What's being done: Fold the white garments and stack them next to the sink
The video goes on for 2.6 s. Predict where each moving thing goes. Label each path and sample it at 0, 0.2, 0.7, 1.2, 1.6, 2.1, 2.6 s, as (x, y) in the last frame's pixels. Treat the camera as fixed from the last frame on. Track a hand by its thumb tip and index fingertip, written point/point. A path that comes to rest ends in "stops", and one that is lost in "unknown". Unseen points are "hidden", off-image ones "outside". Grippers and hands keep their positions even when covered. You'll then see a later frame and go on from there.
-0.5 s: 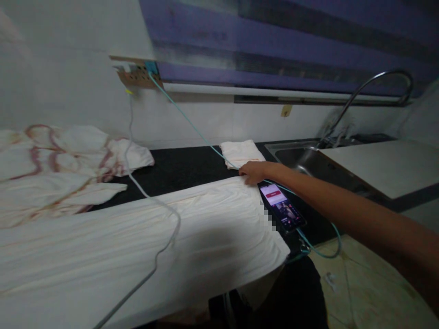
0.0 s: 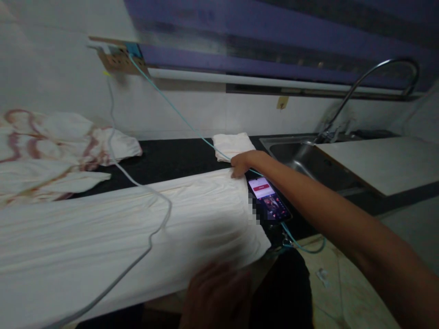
long white garment: (130, 245) (134, 241) (145, 237) (146, 236) (143, 230) (138, 232) (137, 238)
right hand: (237, 177)/(237, 174) (238, 177)/(235, 171) (235, 181)/(235, 173) (234, 177)/(237, 176) (238, 187)/(234, 188) (251, 230)/(244, 229) (257, 231)/(248, 229)

